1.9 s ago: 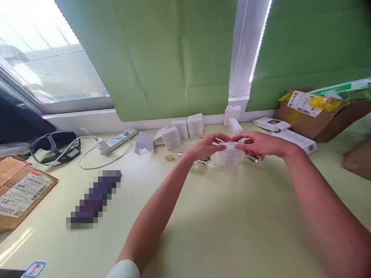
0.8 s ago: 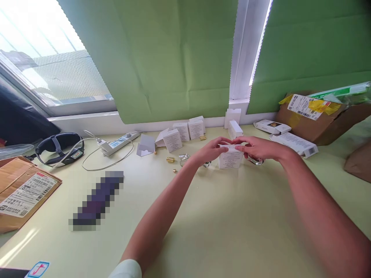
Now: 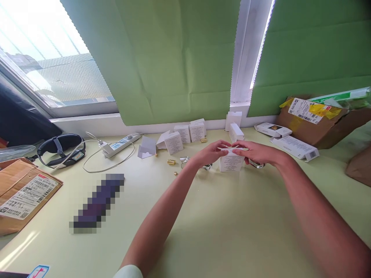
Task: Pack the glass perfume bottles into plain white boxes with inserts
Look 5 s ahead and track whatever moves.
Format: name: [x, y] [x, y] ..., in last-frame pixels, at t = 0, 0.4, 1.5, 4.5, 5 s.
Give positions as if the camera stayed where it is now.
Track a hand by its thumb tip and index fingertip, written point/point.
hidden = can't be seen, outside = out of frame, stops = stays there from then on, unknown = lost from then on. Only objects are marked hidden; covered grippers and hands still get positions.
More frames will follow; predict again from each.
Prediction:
white box with printed text: [231, 161] [232, 161] [233, 160] [180, 147] [180, 147]
white box with green flower picture: [297, 148] [297, 148] [297, 148] [244, 131] [220, 180]
left hand: [230, 152]/[232, 148] [230, 151]/[232, 146] [229, 150]/[234, 151] [229, 142]/[233, 121] [210, 176]/[213, 160]
right hand: [232, 150]/[231, 149] [232, 150]/[231, 147] [239, 145]/[238, 140] [261, 120]/[251, 124] [241, 163]/[226, 155]

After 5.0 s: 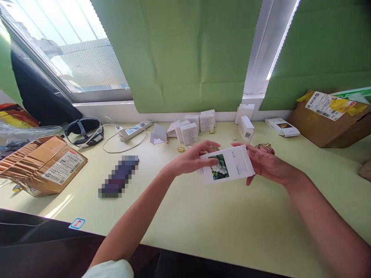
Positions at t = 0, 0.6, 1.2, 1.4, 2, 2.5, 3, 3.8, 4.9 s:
white box with green flower picture: [227, 165] [219, 180] [218, 180] [218, 181] [218, 181] [217, 181] [217, 187] [218, 187] [225, 188]
left hand: [218, 160]/[221, 148] [215, 175]/[213, 164] [213, 174]/[211, 165] [213, 174]/[211, 166] [213, 175]/[211, 167] [213, 175]/[212, 168] [213, 180]/[215, 172] [215, 181]/[216, 174] [218, 180]/[220, 170]
right hand: [249, 152]/[235, 144] [239, 170]/[229, 161] [238, 170]/[229, 161] [237, 171]/[228, 162] [237, 172]/[228, 163] [237, 176]/[226, 162] [237, 187]/[222, 167] [236, 176]/[222, 168] [246, 191]/[231, 165]

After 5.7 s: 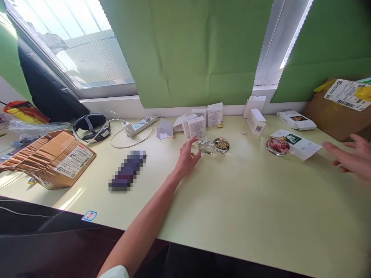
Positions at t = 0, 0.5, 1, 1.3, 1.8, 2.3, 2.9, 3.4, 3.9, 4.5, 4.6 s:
white box with green flower picture: [297, 144] [297, 144] [297, 144] [297, 144] [297, 144] [297, 144] [297, 144] [296, 142] [295, 140] [293, 136] [293, 136]
round perfume bottle with yellow flowers: [221, 144] [221, 144] [222, 145] [229, 149] stops
left hand: [199, 153]/[198, 137] [199, 153]/[198, 138] [197, 152]/[196, 137] [197, 152]/[196, 137] [197, 156]/[199, 137] [202, 155]/[201, 139] [203, 154]/[200, 141] [205, 156]/[201, 141] [194, 146]/[189, 138] [186, 131]/[180, 119] [191, 126]/[186, 111]
right hand: [317, 144]/[345, 134] [225, 157]/[228, 142] [226, 147]/[227, 138] [233, 152]/[234, 141] [236, 153]/[237, 143] [236, 154]/[238, 143] [255, 149]/[255, 141] [297, 149]/[313, 137] unknown

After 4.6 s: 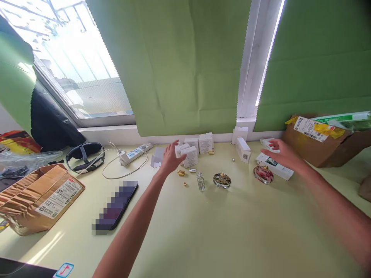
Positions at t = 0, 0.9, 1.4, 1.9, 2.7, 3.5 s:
white box with printed text: [190, 157] [194, 160] [200, 161] stops
round perfume bottle with yellow flowers: [222, 180] [222, 180] [222, 180] [223, 181] [229, 179] [229, 177]
white printed box with open flap: [243, 150] [235, 148] stops
white box with printed text: [181, 151] [187, 153] [193, 155] stops
left hand: [185, 157]/[180, 143] [190, 159]/[183, 144] [192, 156]/[186, 142] [208, 190]/[197, 169] [199, 190]/[197, 169] [190, 188]/[193, 169]
right hand: [260, 150]/[267, 144] [239, 145]/[240, 137] [232, 164]/[230, 160] [228, 187]/[228, 175] [234, 182]/[235, 173] [239, 185]/[242, 173]

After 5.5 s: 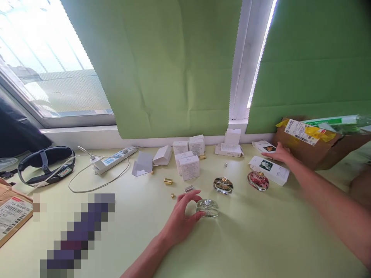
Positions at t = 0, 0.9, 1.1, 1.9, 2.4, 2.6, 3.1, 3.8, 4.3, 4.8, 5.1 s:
clear glass perfume bottle: [207, 208] [200, 197] stops
white printed box with open flap: [230, 150] [230, 150] [230, 150] [232, 144] [247, 164] [251, 166] [274, 174] [283, 160] [248, 154] stops
white box with orange flower picture: [266, 148] [266, 149] [269, 152] [279, 157] stops
left hand: [201, 212]/[199, 192] [196, 202]/[193, 187] [196, 202]/[193, 187] [196, 203]/[193, 187] [196, 202]/[193, 186] [196, 202]/[193, 186] [196, 201]/[193, 186] [196, 201]/[193, 185] [197, 202]/[193, 186] [197, 203]/[193, 186] [189, 200]/[189, 183]
right hand: [262, 150]/[272, 140] [275, 163]/[267, 136] [252, 151]/[250, 140] [235, 155]/[239, 131] [252, 183]/[262, 144] [255, 186]/[268, 147] [259, 192]/[308, 174] [268, 179]/[321, 156] [267, 147]/[274, 141] [269, 166]/[277, 161] [241, 189]/[241, 177]

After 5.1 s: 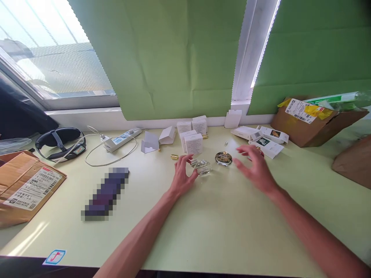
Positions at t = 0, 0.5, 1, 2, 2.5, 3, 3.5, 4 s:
clear glass perfume bottle: [201, 167] [203, 167] [206, 169] [212, 176] stops
small spray pump: [226, 143] [226, 143] [226, 143] [227, 144] [220, 143] [213, 162] [216, 166] [216, 165]
left hand: [193, 169]/[193, 156] [188, 169]/[190, 157] [173, 158]/[173, 150] [230, 146]/[227, 142] [221, 141]/[224, 141] [211, 162]/[215, 163] [217, 167]/[220, 168] [217, 164]/[219, 166]
right hand: [239, 158]/[239, 149] [203, 171]/[204, 163] [205, 171]/[206, 164] [213, 178]/[212, 172] [213, 178]/[212, 171] stops

